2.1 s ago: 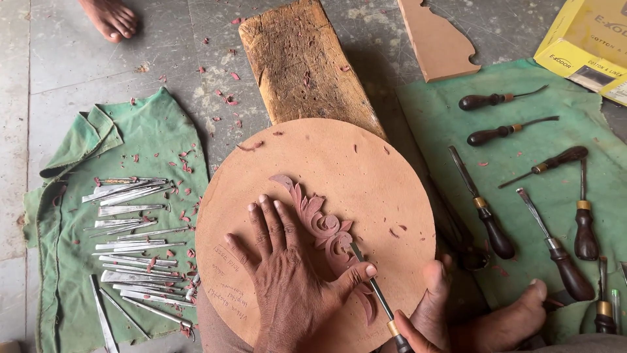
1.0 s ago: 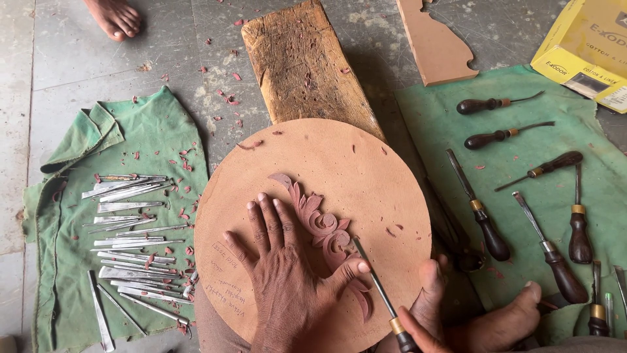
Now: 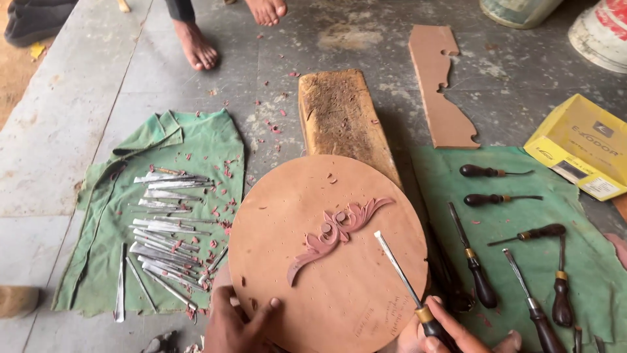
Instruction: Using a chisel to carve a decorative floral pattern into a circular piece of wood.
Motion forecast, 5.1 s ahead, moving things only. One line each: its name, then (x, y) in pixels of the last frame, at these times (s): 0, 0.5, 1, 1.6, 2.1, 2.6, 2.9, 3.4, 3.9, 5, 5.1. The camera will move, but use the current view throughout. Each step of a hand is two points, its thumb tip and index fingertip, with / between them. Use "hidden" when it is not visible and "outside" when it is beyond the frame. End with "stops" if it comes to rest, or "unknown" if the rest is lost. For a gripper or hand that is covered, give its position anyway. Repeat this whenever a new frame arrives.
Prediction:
round wooden board with floral carving: (328, 256) (306, 274) (303, 268) stops
chisel with dark handle and brass ferrule: (417, 302) (387, 298) (392, 300) (396, 314) (380, 309) (395, 313) (400, 311) (388, 279) (388, 297) stops
left hand: (271, 300)/(237, 295) (332, 274)/(245, 203) (338, 265)/(246, 204) (337, 259)/(250, 205) (334, 254)/(250, 204) (339, 261)/(250, 204) (340, 261)/(250, 204) (341, 261)/(251, 199) (338, 258)/(248, 200) (337, 254)/(250, 200) (336, 249)/(250, 200)
right hand: (407, 332)/(431, 316) (403, 323)/(400, 296) (417, 325)/(407, 296) (422, 348)/(410, 320) (400, 331)/(400, 303) (421, 336)/(419, 315) (424, 339)/(418, 315) (396, 307)/(401, 284) (400, 318)/(398, 290) (404, 329)/(405, 304) (401, 326)/(402, 298)

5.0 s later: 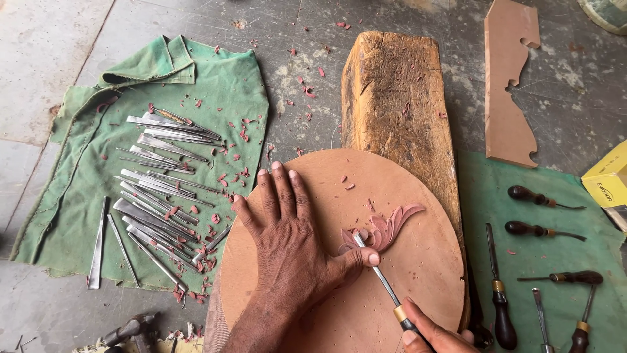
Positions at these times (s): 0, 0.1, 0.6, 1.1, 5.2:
round wooden board with floral carving: (343, 270) (344, 268) (345, 272) (353, 261) (338, 262)
chisel with dark handle and brass ferrule: (396, 302) (395, 299) (394, 283) (421, 293) hidden
left hand: (380, 261)/(285, 174) (379, 255)/(285, 173) (375, 241)/(287, 169) (278, 208)/(249, 188) (345, 252)/(255, 185)
right hand: (407, 332)/(410, 305) (406, 330)/(409, 299) (409, 318)/(414, 289) (433, 329)/(435, 298) unknown

